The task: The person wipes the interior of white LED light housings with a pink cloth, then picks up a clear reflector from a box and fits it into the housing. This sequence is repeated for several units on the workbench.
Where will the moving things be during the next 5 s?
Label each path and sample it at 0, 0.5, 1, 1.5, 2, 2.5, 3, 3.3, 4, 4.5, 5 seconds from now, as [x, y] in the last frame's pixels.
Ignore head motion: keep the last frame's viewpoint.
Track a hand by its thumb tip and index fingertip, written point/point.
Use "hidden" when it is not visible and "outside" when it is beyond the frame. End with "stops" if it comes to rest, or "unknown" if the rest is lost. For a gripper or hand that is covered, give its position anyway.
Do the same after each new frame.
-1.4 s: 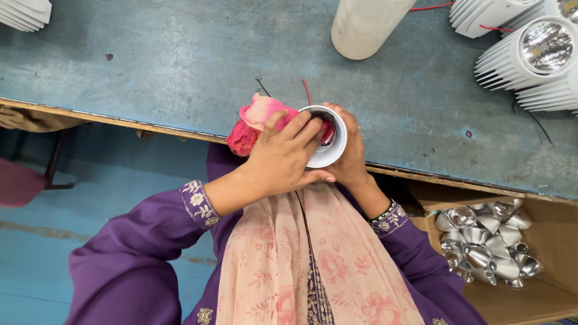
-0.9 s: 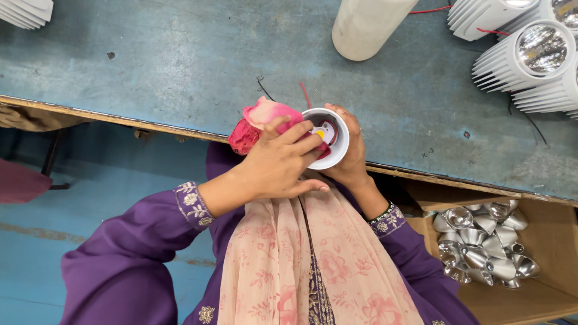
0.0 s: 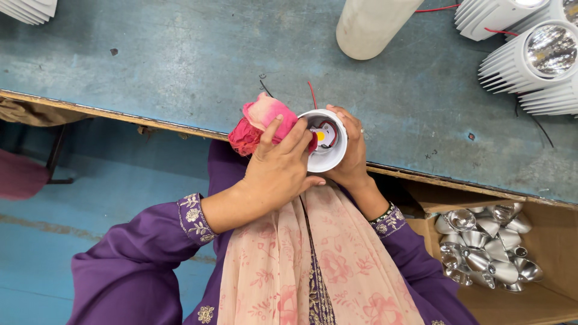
left hand: [320, 184]/[305, 141] [314, 179]/[305, 137] [319, 191]/[306, 155] [328, 190]/[317, 143] [325, 185]/[316, 143] [327, 186]/[318, 140] [329, 188]/[317, 140] [326, 186]/[310, 140] [311, 184]/[312, 147] [328, 188]/[327, 136] [326, 189]/[321, 142]

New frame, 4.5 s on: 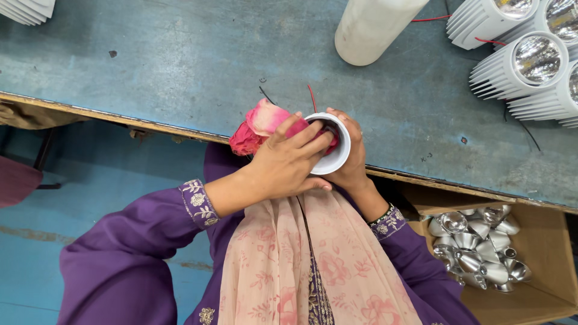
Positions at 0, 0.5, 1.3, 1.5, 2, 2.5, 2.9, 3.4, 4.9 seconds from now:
left hand: [329, 189]/[328, 138] [327, 190]/[322, 144] [324, 188]/[306, 147] [327, 192]/[314, 150] [323, 183]/[312, 137] [320, 181]/[307, 140] [328, 185]/[306, 143] [323, 191]/[315, 143] [323, 195]/[323, 156]

